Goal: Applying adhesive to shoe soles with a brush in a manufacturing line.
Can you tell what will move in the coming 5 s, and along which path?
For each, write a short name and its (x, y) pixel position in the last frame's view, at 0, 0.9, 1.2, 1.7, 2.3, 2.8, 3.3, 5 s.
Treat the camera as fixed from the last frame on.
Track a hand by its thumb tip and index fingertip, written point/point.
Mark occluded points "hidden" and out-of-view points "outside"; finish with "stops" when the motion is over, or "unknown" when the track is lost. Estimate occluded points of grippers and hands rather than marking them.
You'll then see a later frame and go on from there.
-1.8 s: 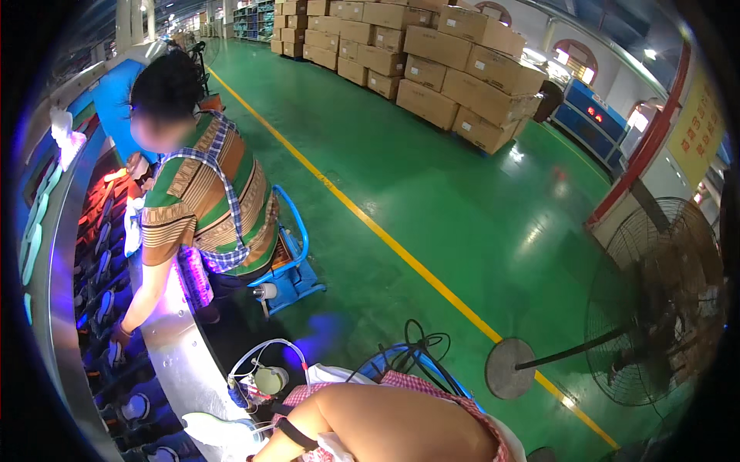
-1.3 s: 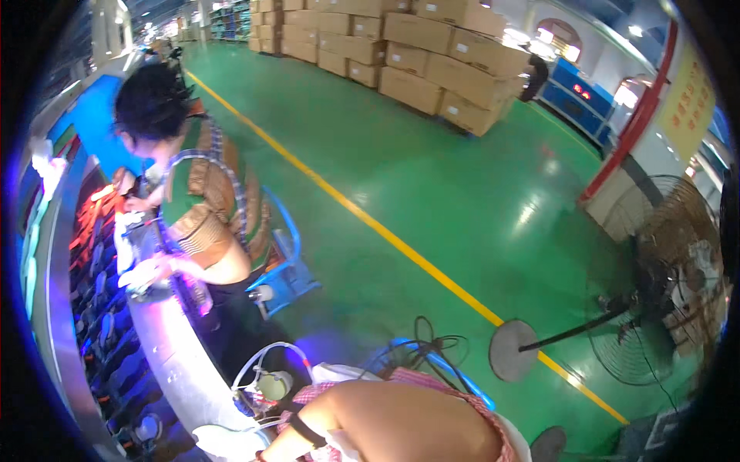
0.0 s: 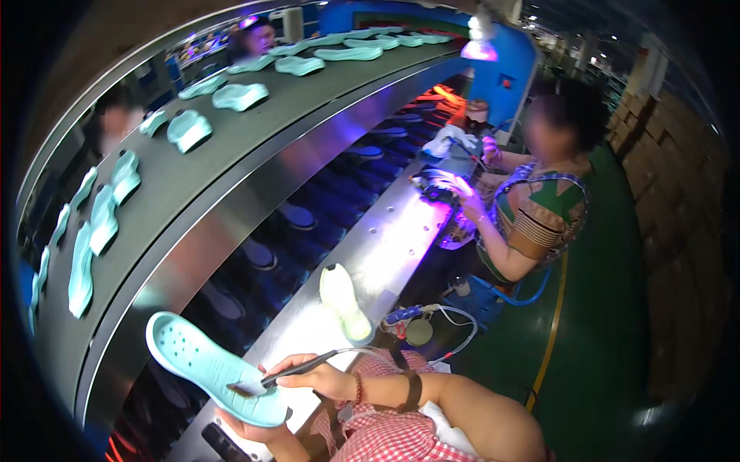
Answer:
black-handled glue brush: (287, 373) (293, 372) (296, 371) (299, 366) (301, 361) (307, 390) (295, 373) (276, 310)
mint shoe sole: (215, 368) (225, 354) (233, 349) (239, 341) (238, 304) (227, 319) (225, 310) (246, 355)
left hand: (217, 411)/(220, 375) (223, 403)/(225, 366) (228, 400)/(232, 364) (228, 388)/(232, 353) (222, 358)/(226, 326) (206, 374)/(226, 337) (200, 376)/(213, 340) (225, 370)/(244, 350)
right hand: (282, 384)/(270, 375) (288, 386)/(276, 376) (295, 385)/(283, 375) (294, 378)/(286, 368) (296, 370)/(284, 359) (301, 395)/(286, 389) (297, 386)/(278, 380) (266, 314)/(262, 308)

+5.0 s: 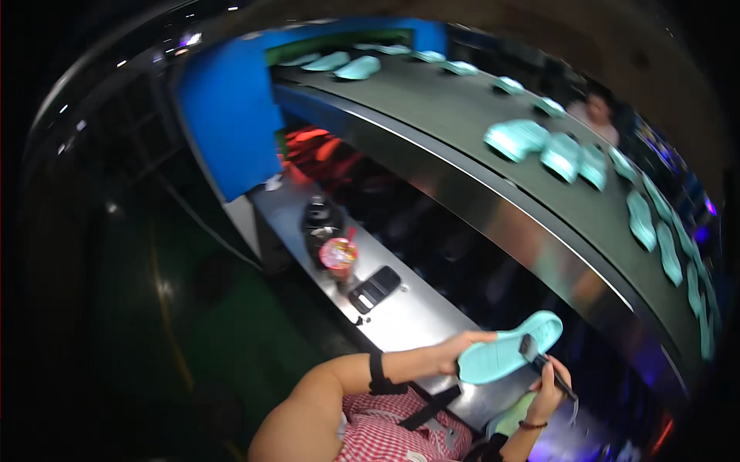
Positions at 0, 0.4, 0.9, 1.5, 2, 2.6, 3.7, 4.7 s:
black-handled glue brush: (548, 368) hidden hidden hidden (504, 381) (487, 389) (499, 403) (521, 391)
mint shoe sole: (511, 349) (454, 345) (431, 167) (413, 104) stops
mint shoe sole: (516, 139) (516, 139) (516, 139) (516, 139) (479, 129) (476, 136) (599, 197) (462, 355)
mint shoe sole: (561, 156) (561, 156) (561, 156) (561, 156) (561, 156) (503, 153) (617, 226) (615, 218)
mint shoe sole: (592, 166) (592, 166) (592, 166) (592, 166) (592, 166) hidden (639, 239) (635, 229)
left hand: (494, 329)/(510, 343) (451, 339)/(476, 344) (416, 227)/(392, 174) (476, 152)/(459, 124) (474, 153)/(474, 138) (500, 161)/(499, 137) (603, 236)/(599, 224) (457, 332)/(473, 344)
right hand: (546, 361)/(547, 354) (514, 332)/(519, 324) (486, 329)/(490, 321) (488, 337)/(491, 329) (498, 378)/(503, 372) (476, 396)/(480, 392) (499, 406)/(496, 400) (517, 390)/(521, 382)

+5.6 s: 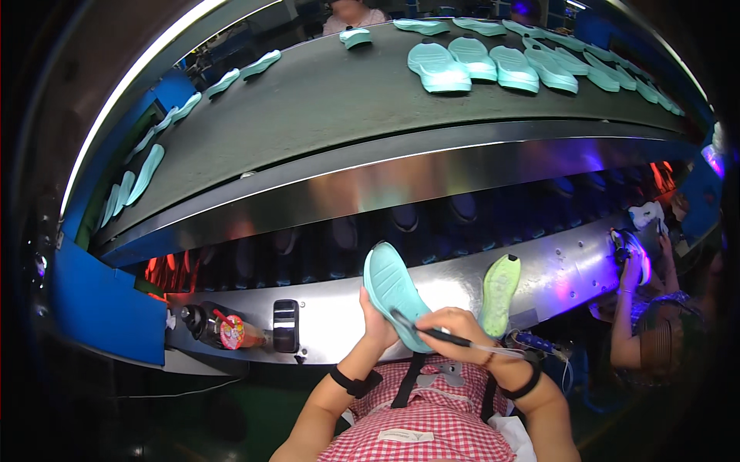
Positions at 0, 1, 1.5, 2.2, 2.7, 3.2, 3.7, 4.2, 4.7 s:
black-handled glue brush: (437, 334) (460, 356) (460, 348) (462, 367) (461, 365) (454, 368) (447, 385) (446, 381) (447, 346)
mint shoe sole: (397, 296) (378, 296) (356, 292) (433, 296) (419, 338) (373, 325) (376, 322) (357, 316) (344, 302)
left hand: (362, 287)/(405, 278) (331, 293)/(389, 269) (296, 298)/(360, 262) (384, 303)/(418, 300) (387, 327)/(413, 323) (334, 297)/(389, 290) (327, 305)/(382, 284) (295, 317)/(363, 280) (291, 306)/(361, 266)
right hand: (426, 336)/(423, 326) (440, 359)/(433, 347) (446, 356)/(439, 345) (445, 374)/(433, 363) (463, 374)/(447, 369) (450, 374)/(444, 364) (434, 388)/(428, 378) (435, 387)/(427, 379) (450, 357)/(444, 344)

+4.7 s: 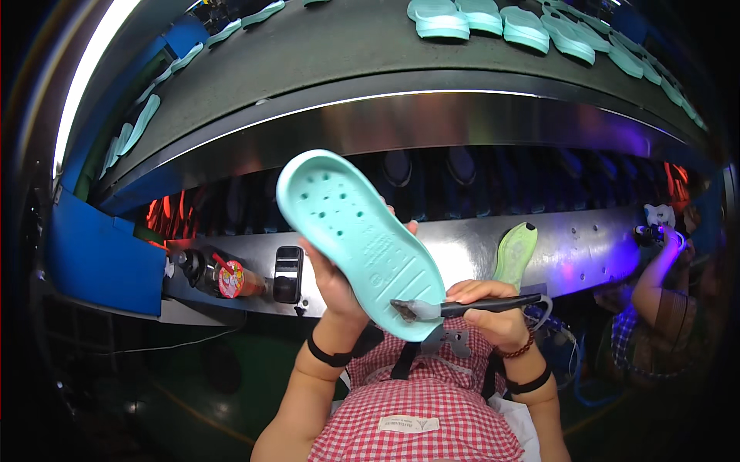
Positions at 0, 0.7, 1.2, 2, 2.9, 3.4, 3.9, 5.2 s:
black-handled glue brush: (465, 307) (462, 304) (465, 327) (505, 316) (527, 266) (500, 273) (510, 275) (458, 319)
mint shoe sole: (361, 244) (391, 208) (456, 257) (429, 282) (306, 167) (150, 111) stops
mint shoe sole: (438, 18) (438, 18) (438, 18) (438, 18) (438, 18) (438, 18) (378, 48) (409, 261)
left hand: (298, 247)/(380, 208) (337, 255)/(397, 223) (403, 255)/(438, 258) (406, 276)/(421, 277) (245, 206)/(297, 181) (410, 54)/(366, 13) (380, 78)/(361, 66) (369, 247)/(416, 239)
right hand: (467, 320)/(462, 305) (448, 323)/(443, 307) (454, 346)/(443, 335) (492, 321)/(474, 310) (537, 272)/(528, 257) (497, 279)/(496, 261) (505, 277)/(506, 264) (448, 322)/(443, 310)

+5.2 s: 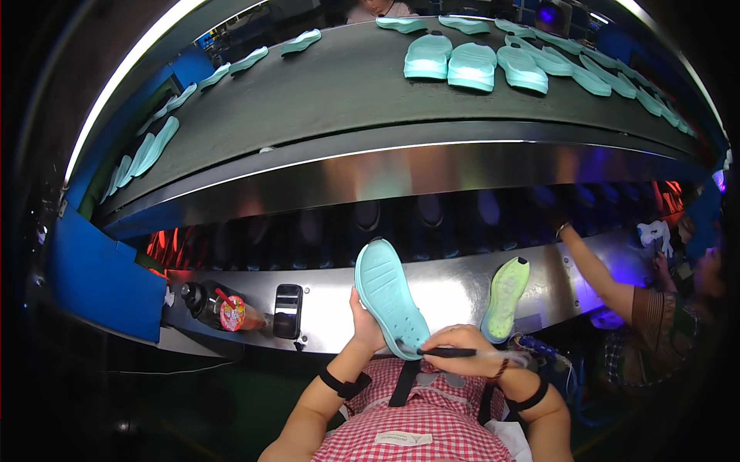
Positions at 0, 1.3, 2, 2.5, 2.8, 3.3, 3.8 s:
black-handled glue brush: (439, 351) (462, 329) (460, 358) (480, 329) (480, 364) (442, 375) (457, 338)
mint shoe sole: (391, 299) (363, 271) (446, 315) (424, 317) (384, 302) (383, 297) (377, 301)
left hand: (356, 286)/(401, 278) (317, 287)/(370, 260) (409, 311)/(434, 312) (359, 306)/(391, 306) (325, 285)/(373, 277) (343, 286)/(392, 273) (333, 285)/(384, 266)
right hand: (430, 354)/(425, 344) (456, 343)/(449, 329) (460, 369)/(445, 361) (476, 352)/(465, 340) (464, 368)/(457, 354) (435, 371)/(429, 361) (436, 355)/(430, 341)

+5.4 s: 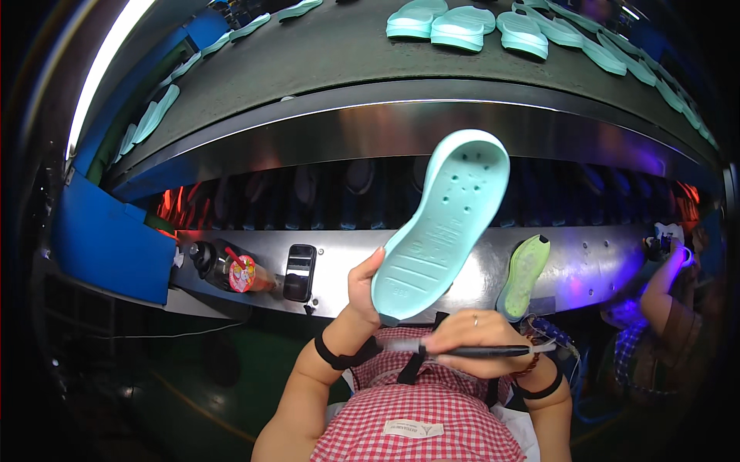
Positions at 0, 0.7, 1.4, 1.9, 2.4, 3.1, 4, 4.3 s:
black-handled glue brush: (460, 349) (480, 337) (534, 252) (539, 272) (517, 282) (518, 284) (523, 284) (494, 250)
mint shoe sole: (441, 226) (447, 297) (452, 273) (229, 92) (178, 87) stops
mint shoe sole: (416, 18) (416, 18) (416, 18) (416, 18) (416, 18) (419, 18) (436, 269) (458, 288)
mint shoe sole: (462, 28) (462, 28) (462, 28) (462, 28) (462, 28) (480, 28) stops
left hand: (377, 249)/(417, 235) (422, 286)/(443, 281) (424, 272)/(449, 269) (184, 149)/(218, 111) (422, 69)/(392, 25) (449, 53)/(444, 36) (403, 262)/(447, 258) (414, 256)/(473, 261)
right hand: (446, 354)/(437, 342) (487, 339)/(464, 337) (516, 259)/(513, 245) (541, 277)/(537, 262) (519, 281)/(514, 270) (521, 287)/(513, 278) (519, 292)/(518, 273) (485, 255)/(482, 244)

